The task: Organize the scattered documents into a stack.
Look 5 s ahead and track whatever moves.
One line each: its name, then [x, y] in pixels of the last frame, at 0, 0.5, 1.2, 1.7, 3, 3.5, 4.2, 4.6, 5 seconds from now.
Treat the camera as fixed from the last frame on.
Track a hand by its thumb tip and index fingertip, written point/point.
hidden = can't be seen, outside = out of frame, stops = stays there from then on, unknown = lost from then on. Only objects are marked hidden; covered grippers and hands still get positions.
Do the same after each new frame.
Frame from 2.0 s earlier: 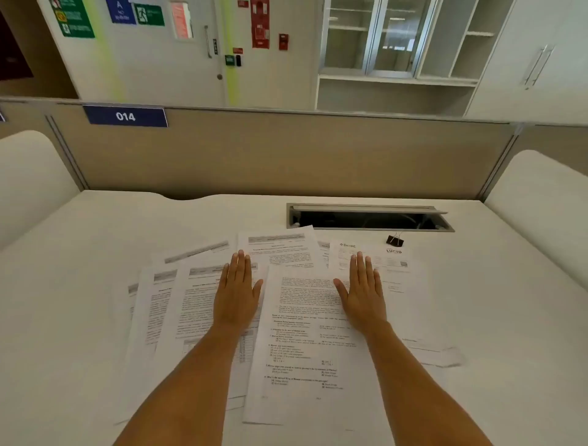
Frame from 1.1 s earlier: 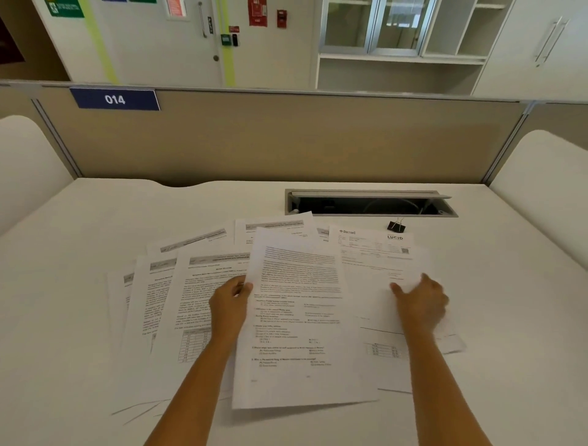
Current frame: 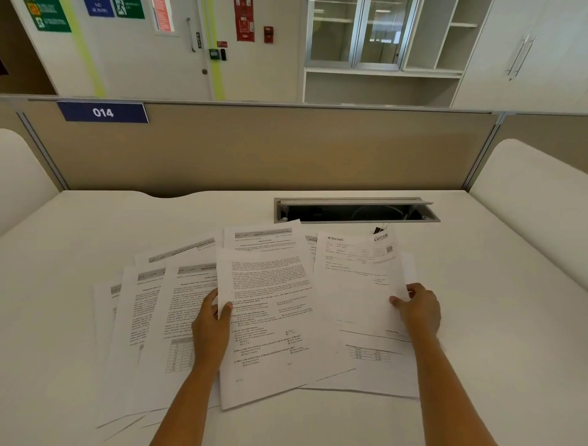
stack of printed documents: [274, 322] [261, 330] [287, 312] [304, 309] [302, 337] [298, 318] [300, 260] [308, 264] [314, 270]
letterhead sheet with QR code: [360, 294] [356, 244] [287, 312] [303, 309] [302, 333] hidden hidden hidden hidden
bunch of sheets with text and table: [176, 326] [176, 326] [176, 326] [201, 326] [189, 252] [297, 317] hidden hidden hidden
left hand: [231, 304]/[220, 290] [214, 290]/[224, 282] [231, 295]/[234, 282] [190, 322]/[152, 312] [132, 252]/[129, 253] [255, 304]/[234, 294] [252, 269]/[242, 247] [264, 245]/[247, 233] [218, 191]/[249, 201]
right hand: [392, 297]/[406, 291] [410, 233]/[412, 222] [327, 301]/[338, 290] [345, 306]/[346, 300] [340, 310]/[338, 305] [349, 292]/[342, 289] [341, 276]/[352, 253] [336, 271]/[344, 255] [414, 197]/[380, 206]

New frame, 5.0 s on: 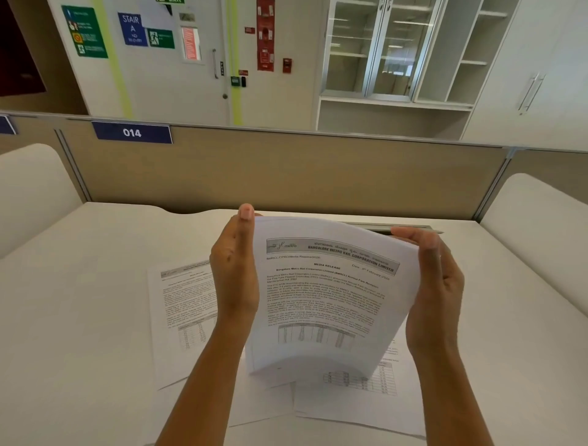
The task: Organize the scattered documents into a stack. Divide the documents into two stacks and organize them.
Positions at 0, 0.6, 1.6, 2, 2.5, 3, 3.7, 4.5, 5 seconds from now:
stack of printed documents: [326, 296] [326, 298] [284, 235] [300, 283] [297, 319] [319, 253] [326, 278] [312, 299] [346, 287]
printed sheet with text and table: [291, 259] [291, 259] [291, 259] [291, 259] [291, 259] [291, 259] [291, 259] [291, 259] [268, 296]
left hand: [240, 215]/[267, 226] [272, 243]/[265, 231] [268, 262]/[262, 247] [246, 285]/[235, 276] [232, 311]/[233, 318] [254, 283]/[246, 266] [243, 281]/[233, 268] [269, 295]/[273, 281] [252, 314]/[222, 304]
right hand: [425, 230]/[392, 236] [389, 265]/[392, 241] [365, 294]/[361, 278] [338, 312]/[344, 297] [356, 329]/[370, 315] [373, 288]/[380, 283] [374, 299]/[377, 291] [353, 325]/[355, 310] [374, 325]/[383, 313]

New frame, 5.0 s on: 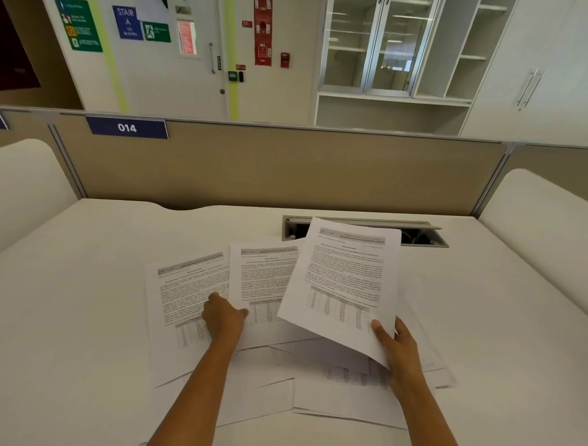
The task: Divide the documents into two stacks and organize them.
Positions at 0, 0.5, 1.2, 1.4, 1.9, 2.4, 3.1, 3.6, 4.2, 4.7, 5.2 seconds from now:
stack of printed documents: [345, 283] [349, 288] [341, 294] [340, 292] [338, 296] [329, 304] [335, 309] [326, 309] [345, 331] [315, 329] [318, 318]
printed sheet with text and table: [265, 292] [233, 283] [233, 293] [233, 291] [168, 227] [178, 252] [233, 304] [208, 273] [287, 254] [320, 329] hidden
printed sheet with text and table: [186, 303] [186, 303] [178, 282] [184, 268] [62, 198] [84, 218] [187, 271] [136, 244] [219, 224] [274, 278] hidden
plain text worksheet: hidden hidden hidden hidden [242, 264] [254, 279] [280, 341] [213, 362] [131, 311] stops
printed sheet with data table: [253, 400] [253, 400] [253, 400] [253, 400] [179, 365] [180, 385] [174, 377] stops
left hand: [250, 311]/[220, 301] [184, 305]/[182, 310] [196, 316]/[182, 315] [185, 302]/[179, 300] [100, 251]/[96, 260] [111, 262]/[105, 265] [200, 304]/[165, 287] [150, 275]/[136, 265] [223, 261]/[224, 250] [281, 308]/[258, 288] [285, 302]/[276, 296]
right hand: [372, 321]/[381, 310] [375, 324]/[382, 311] [372, 327]/[380, 312] [374, 326]/[384, 309] [370, 326]/[380, 311] [362, 332]/[367, 318] [361, 333]/[367, 319] [360, 334]/[366, 320] [361, 334]/[365, 320] [361, 313]/[365, 310] [357, 329]/[359, 313]

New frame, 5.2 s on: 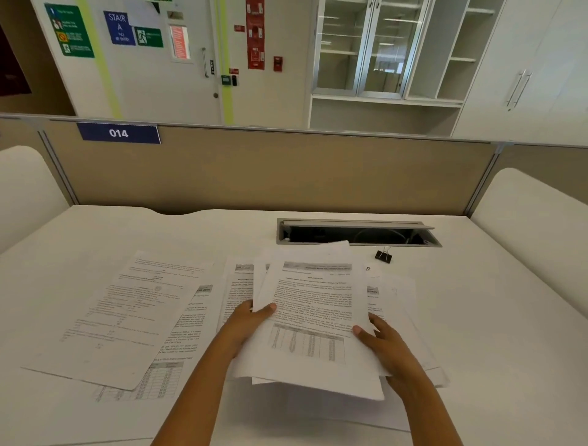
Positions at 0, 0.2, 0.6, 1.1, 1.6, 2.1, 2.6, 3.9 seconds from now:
stack of printed documents: [312, 320] [315, 287] [316, 275] [323, 271] [303, 256] [297, 244] [301, 317] [298, 267]
left hand: [279, 305]/[271, 299] [283, 284]/[272, 260] [285, 260]/[271, 243] [288, 276]/[285, 251] [276, 267]/[274, 254] [286, 270]/[274, 253] [238, 311]/[231, 295] [249, 276]/[252, 270]
right hand: [351, 330]/[353, 314] [352, 306]/[359, 286] [338, 297]/[345, 279] [342, 304]/[345, 282] [346, 303]/[346, 293] [319, 301]/[329, 276] [350, 324]/[368, 309] [325, 295]/[333, 291]

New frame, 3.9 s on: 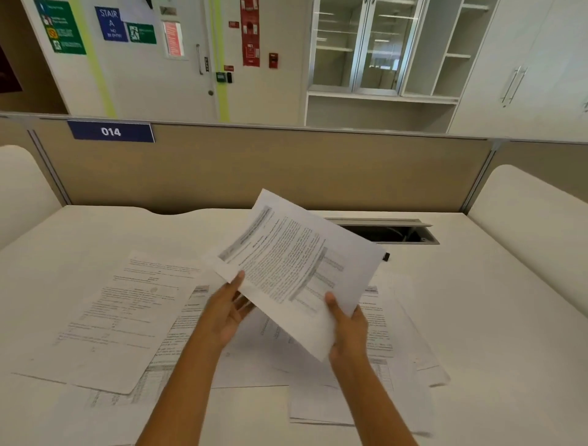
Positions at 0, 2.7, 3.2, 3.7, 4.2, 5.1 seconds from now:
stack of printed documents: [296, 267] [250, 303] [282, 322] [271, 321] [287, 261] [265, 239]
bunch of sheets with text and table: [384, 336] [397, 293] [305, 285] [271, 322] hidden hidden
left hand: [246, 276]/[248, 271] [236, 313]/[237, 304] [250, 315]/[251, 308] [242, 302]/[242, 294] [254, 272]/[247, 249] [254, 261]/[245, 246]
right hand: [323, 295]/[332, 290] [433, 281]/[441, 272] [348, 284]/[363, 264] [311, 322]/[328, 292] [321, 284]/[324, 269] [329, 290]/[330, 281]

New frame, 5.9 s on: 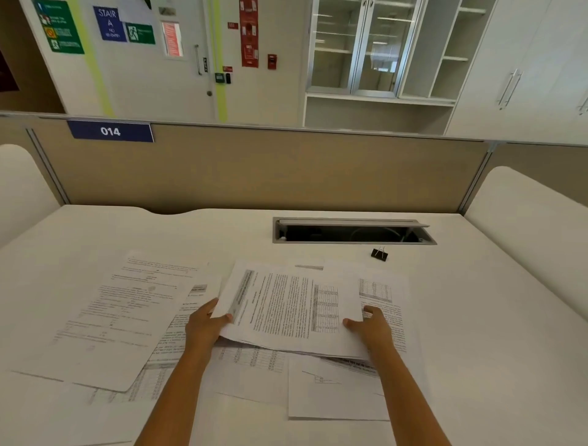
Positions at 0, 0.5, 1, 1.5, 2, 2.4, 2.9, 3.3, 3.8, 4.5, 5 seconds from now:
stack of printed documents: [292, 308] [294, 288] [308, 273] [308, 280] [308, 280] [308, 281] [296, 257] [333, 230] [314, 259] [304, 248] [281, 237]
left hand: [233, 317]/[219, 299] [230, 291]/[224, 281] [247, 272]/[245, 262] [223, 240]/[239, 252] [212, 233]/[237, 232] [242, 240]/[233, 233] [233, 247]/[231, 241] [255, 259]/[242, 247] [273, 263]/[273, 249] [274, 266]/[273, 257] [274, 266]/[264, 253]
right hand: [342, 320]/[361, 309] [353, 299]/[359, 288] [350, 288]/[356, 277] [366, 271]/[371, 261] [366, 261]/[373, 257] [352, 274]/[360, 263] [383, 266]/[389, 253] [342, 261]/[350, 241] [332, 280]/[336, 265] [334, 286]/[335, 277] [314, 285]/[321, 266]

